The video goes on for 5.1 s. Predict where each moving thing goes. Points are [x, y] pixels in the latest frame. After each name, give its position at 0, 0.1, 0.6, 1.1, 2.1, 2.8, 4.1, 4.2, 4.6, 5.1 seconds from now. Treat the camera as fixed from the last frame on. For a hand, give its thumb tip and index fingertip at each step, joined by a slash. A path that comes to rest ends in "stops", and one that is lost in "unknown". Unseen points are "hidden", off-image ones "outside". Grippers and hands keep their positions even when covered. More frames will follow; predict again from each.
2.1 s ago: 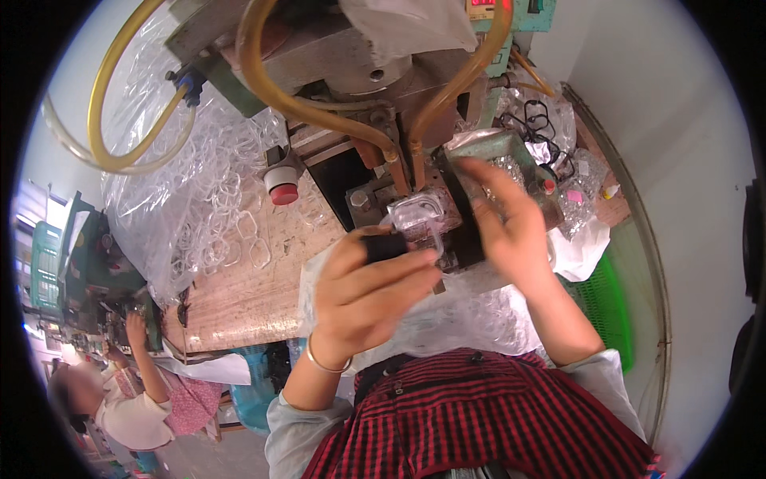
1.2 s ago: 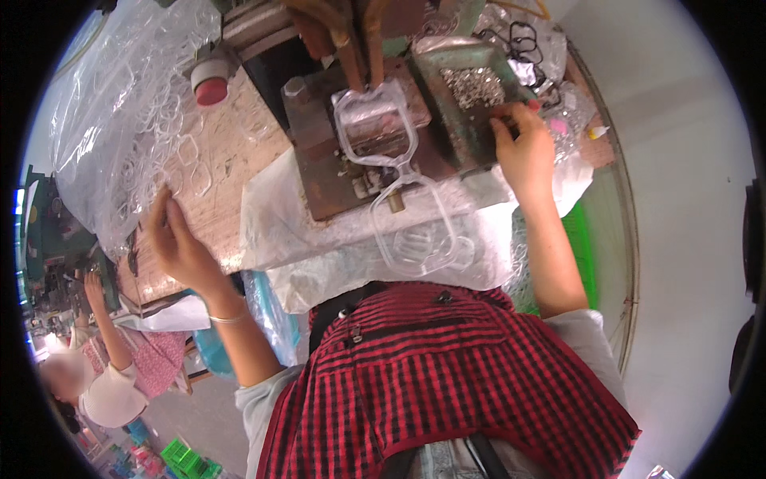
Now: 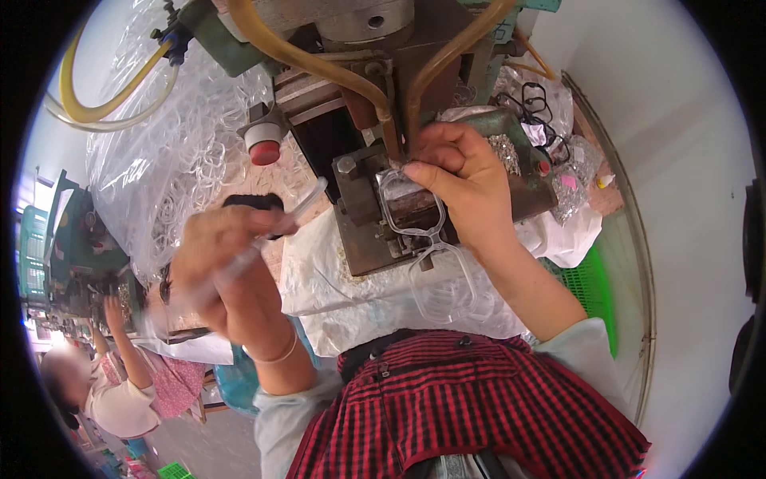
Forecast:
clear plastic eyeglass frame: [239, 257] [218, 167] [360, 267] [430, 243] [429, 242] [429, 242] [429, 242] [429, 242] hidden hidden
clear plastic eyeglass frame: hidden hidden hidden hidden hidden [235, 212] [457, 235] [449, 231] [255, 268] [205, 223]
left hand: [233, 240]/[238, 205] [246, 184]/[247, 165] [348, 266]/[358, 256] [422, 259]/[442, 247] [208, 210]/[196, 203] [256, 200]/[255, 207] [417, 275]/[464, 255] [415, 276]/[457, 251] [221, 260]/[233, 250] [206, 228]/[208, 226]
right hand: [412, 172]/[416, 135] [398, 175]/[408, 132] [434, 194]/[436, 143] [518, 166]/[518, 157] [515, 171]/[514, 164] [420, 167]/[435, 124] [549, 144]/[544, 131] [545, 151]/[540, 138] [338, 333]/[318, 268] [259, 252]/[277, 257]

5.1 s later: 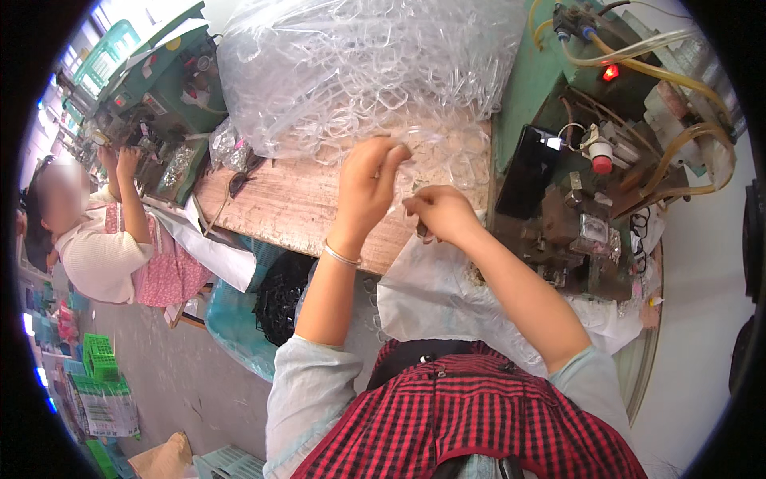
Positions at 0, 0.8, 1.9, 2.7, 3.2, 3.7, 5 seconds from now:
clear plastic eyeglass frame: hidden hidden hidden hidden [554, 280] [608, 278] [603, 277]
large clear plastic bag of eyeglass frames: [359, 69] [339, 42] [345, 36] [393, 63] stops
left hand: [408, 151]/[409, 151] [283, 90]/[276, 94] [390, 119]/[386, 119] [398, 167]/[392, 155] [554, 251]/[563, 271] [606, 269]/[607, 284] [371, 156]/[381, 149]
right hand: [404, 206]/[411, 220] [352, 105]/[348, 77] [430, 142]/[425, 128] [569, 325]/[566, 312] [604, 278]/[615, 269] [608, 266]/[612, 260] [610, 260]/[612, 254]

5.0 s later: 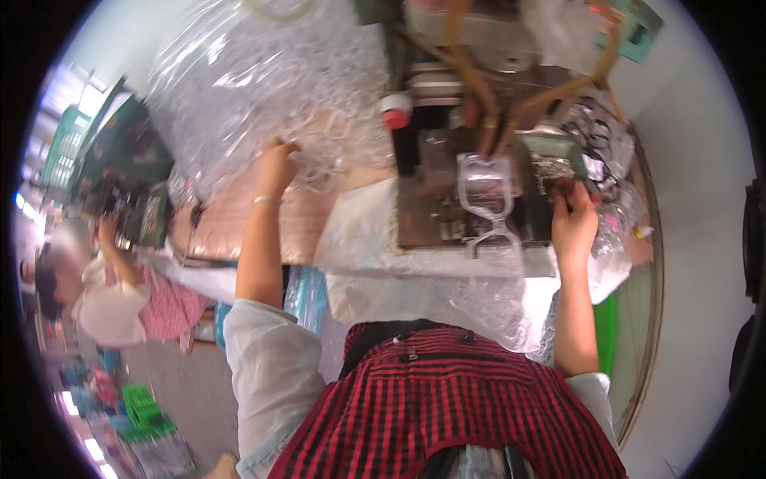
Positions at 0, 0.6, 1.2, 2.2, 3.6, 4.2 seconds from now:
clear plastic eyeglass frame: hidden [361, 206] [464, 248] [497, 224] stops
clear plastic eyeglass frame: hidden hidden hidden hidden [380, 161] [488, 277]
left hand: [289, 160]/[296, 150] [343, 183]/[359, 181] [450, 243]/[461, 250] [446, 260]/[457, 254] [345, 96]/[365, 88] [503, 197]/[515, 221]
right hand: [558, 193]/[560, 186] [495, 163]/[516, 136] [531, 197]/[545, 159] [558, 206]/[564, 200] [492, 158]/[504, 126] [563, 195]/[563, 183]

